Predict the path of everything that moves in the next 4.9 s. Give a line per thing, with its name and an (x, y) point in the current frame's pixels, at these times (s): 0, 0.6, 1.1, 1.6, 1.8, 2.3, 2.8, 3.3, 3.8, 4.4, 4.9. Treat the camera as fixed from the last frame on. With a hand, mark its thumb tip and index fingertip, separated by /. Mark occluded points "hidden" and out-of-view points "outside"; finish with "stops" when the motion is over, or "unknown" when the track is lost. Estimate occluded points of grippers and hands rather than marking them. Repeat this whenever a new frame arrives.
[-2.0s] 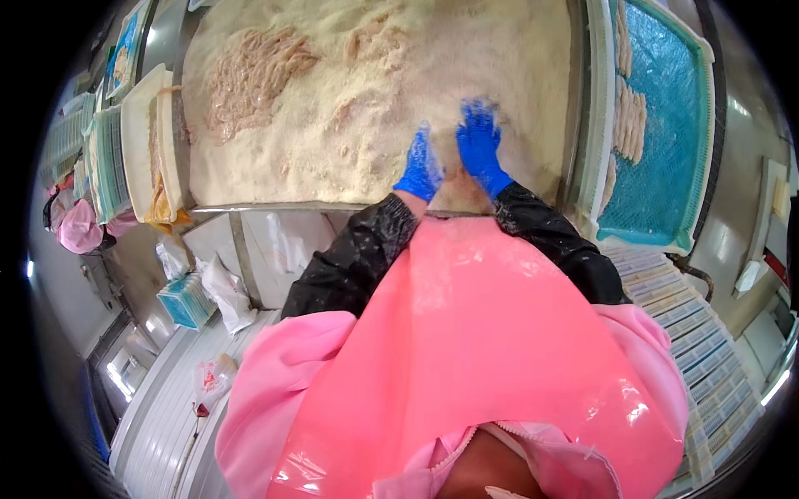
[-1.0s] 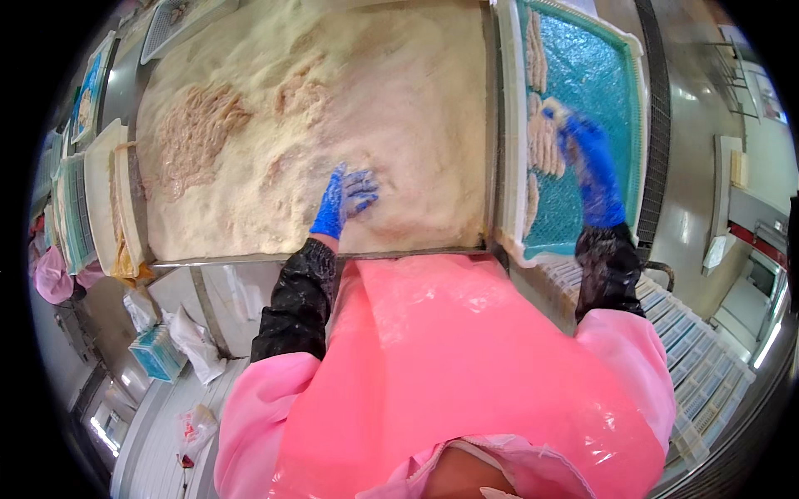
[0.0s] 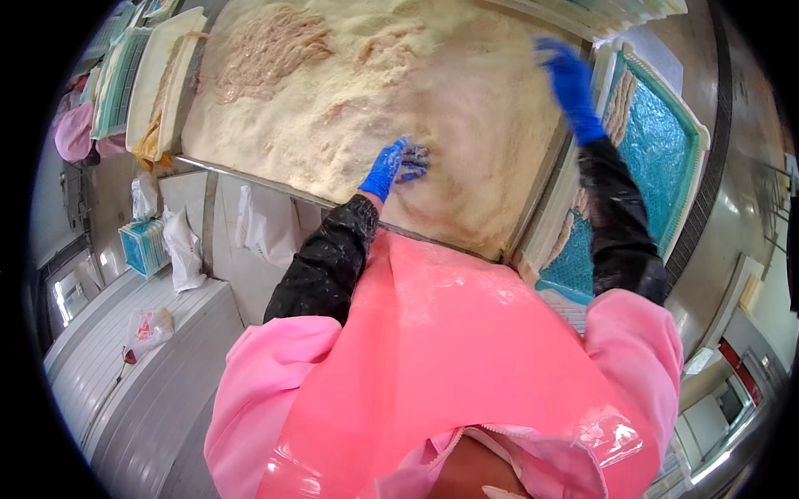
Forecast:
floured meat strip: hidden (429, 70) (440, 144) (422, 134) (378, 156) (361, 148) (343, 140) (381, 140) (438, 151) (513, 200) (562, 237)
left hand: (405, 137)/(422, 147) (399, 158)/(410, 157) (401, 150)/(405, 139) (416, 127)/(430, 115) (364, 132)/(389, 121) (326, 142)/(327, 132) (327, 129)/(343, 117) (379, 131)/(379, 109) (427, 157)/(443, 125) (520, 197)/(521, 153) (565, 216)/(574, 201)
right hand: (552, 59)/(542, 44) (434, 65)/(435, 60) (453, 150)/(461, 142) (415, 142)/(426, 117) (380, 135)/(377, 109) (404, 118)/(391, 108) (419, 155)/(410, 141) (393, 163)/(402, 151) (434, 171)/(449, 129) (540, 215)/(548, 166) (590, 252)/(582, 215)

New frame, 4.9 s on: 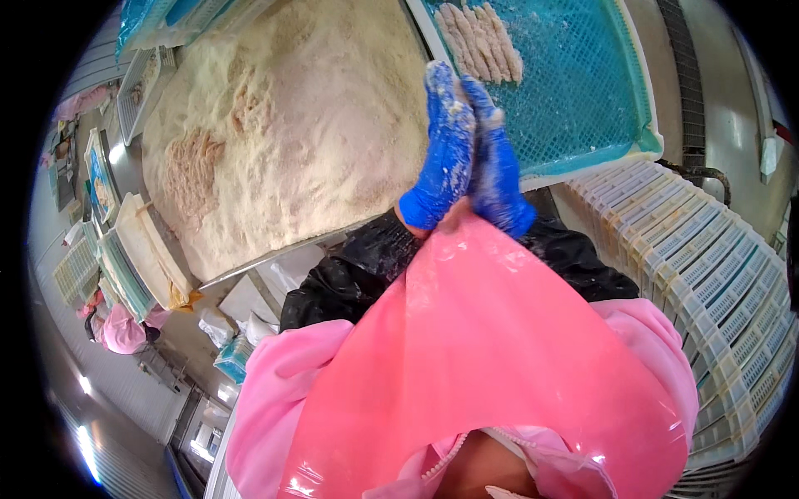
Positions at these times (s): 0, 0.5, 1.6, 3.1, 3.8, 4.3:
floured meat strip: hidden hidden (304, 139) (376, 136) (535, 41) (502, 34)
left hand: (445, 104)/(456, 80) (311, 157)/(299, 137) (288, 181)/(294, 167) (387, 153)/(386, 136) (337, 153)/(346, 138) (325, 170)/(326, 156)
right hand: (502, 115)/(474, 85) (498, 112)/(488, 86) (327, 151)/(329, 135) (380, 126)/(379, 122) (537, 43)/(528, 35) (520, 8)/outside

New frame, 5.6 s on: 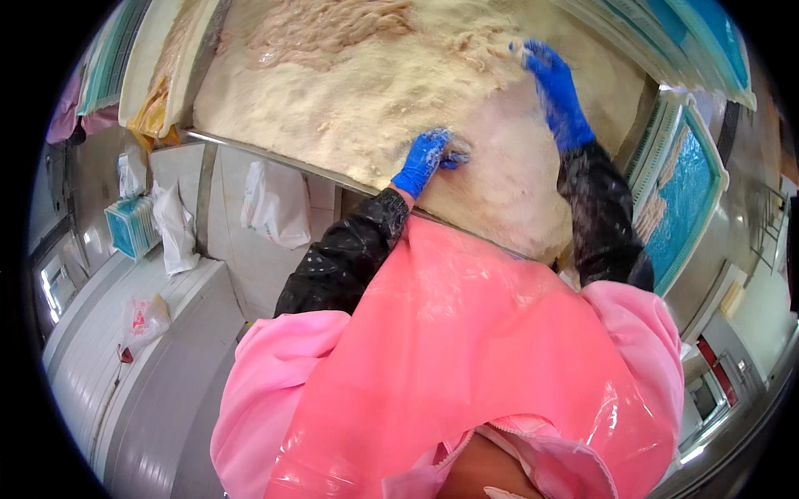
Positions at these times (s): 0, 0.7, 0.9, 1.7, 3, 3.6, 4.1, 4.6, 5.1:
floured meat strip: (514, 52) (486, 115) (501, 129) (564, 198) (675, 148) hidden hidden hidden hidden
floured meat strip: hidden hidden hidden hidden hidden (500, 80) (497, 148) (496, 140) (501, 161)
left hand: (448, 133)/(458, 138) (487, 130)/(489, 118) (470, 132)/(495, 128) (479, 140)/(500, 149) (473, 131)/(485, 143) (441, 131)/(449, 132) (444, 138)/(447, 129) (482, 129)/(494, 124) (493, 135)/(514, 137)
right hand: (520, 59)/(516, 50) (494, 138)/(509, 117) (476, 151)/(493, 126) (583, 190)/(568, 183) (682, 154)/(682, 149) (501, 87)/(512, 73) (497, 177)/(505, 176) (500, 154)/(507, 136) (517, 165)/(525, 152)

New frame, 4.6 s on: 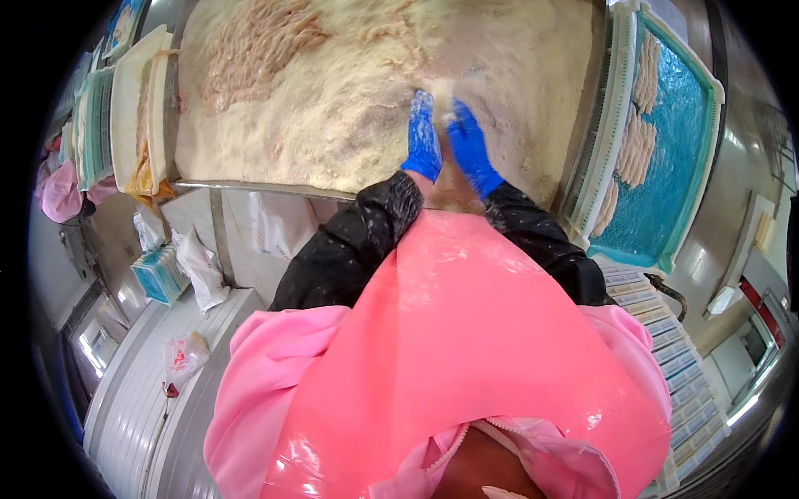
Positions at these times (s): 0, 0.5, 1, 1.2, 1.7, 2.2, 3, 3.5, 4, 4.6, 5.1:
floured meat strip: (443, 110) (454, 130) (428, 123) (427, 119) (424, 118) (447, 127) (510, 118) (565, 113) (632, 135) (646, 77) (662, 85)
left hand: (424, 104)/(434, 95) (436, 106)/(461, 102) (406, 116)/(437, 98) (402, 106)/(430, 91) (398, 96)/(415, 78) (428, 101)/(436, 81) (521, 126)/(519, 104) (570, 139)/(560, 100) (630, 135)/(622, 99) (552, 121)/(534, 90) (399, 121)/(387, 101)
right hand: (451, 123)/(456, 102) (472, 129)/(479, 113) (462, 124)/(466, 114) (453, 123)/(452, 119) (471, 136)/(475, 119) (468, 153)/(468, 141) (544, 157)/(531, 109) (586, 157)/(594, 111) (668, 143)/(669, 117) (682, 63)/(662, 44) (475, 50)/(477, 29)

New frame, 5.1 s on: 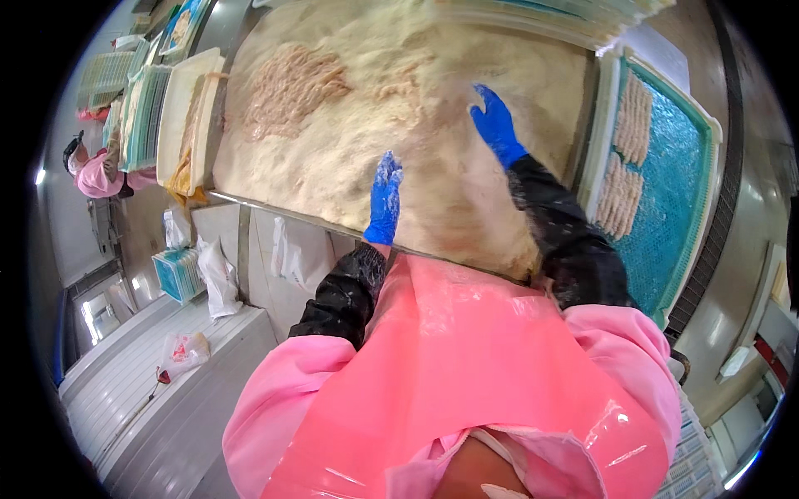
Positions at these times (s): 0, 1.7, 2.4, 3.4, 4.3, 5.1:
floured meat strip: hidden hidden (446, 177) (648, 118) hidden hidden
left hand: (398, 174)/(391, 155) (428, 159)/(448, 149) (428, 172)/(449, 173) (412, 168)/(431, 170) (378, 178)/(399, 176) (373, 160)/(367, 141)
right hand: (467, 111)/(470, 90) (430, 177)/(437, 153) (467, 177)/(458, 175) (657, 89)/(654, 78) (462, 79)/(459, 80) (444, 181)/(453, 167)

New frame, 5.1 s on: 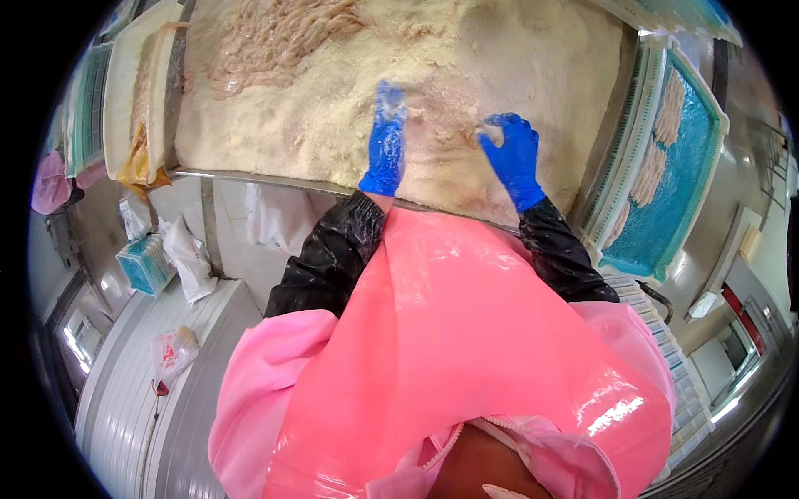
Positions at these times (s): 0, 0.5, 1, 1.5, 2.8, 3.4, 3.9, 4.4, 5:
floured meat strip: hidden (442, 107) (432, 120) (458, 130) (407, 134) (413, 118) (429, 115) (500, 127) (635, 178)
small floured meat scrap: hidden hidden hidden hidden hidden (474, 44) (451, 132) hidden hidden
left hand: (402, 108)/(392, 84) (408, 117)/(426, 103) (417, 103)/(438, 89) (458, 117)/(453, 89) (396, 116)/(408, 94) (400, 99)/(412, 79) (411, 89)/(421, 70) (490, 100)/(503, 79) (624, 172)/(621, 140)
right hand: (482, 135)/(492, 120) (485, 129)/(481, 115) (500, 129)/(496, 119) (470, 149)/(476, 128) (495, 144)/(505, 122) (475, 50)/(477, 39) (453, 149)/(451, 129) (555, 152)/(544, 118) (658, 211)/(654, 165)

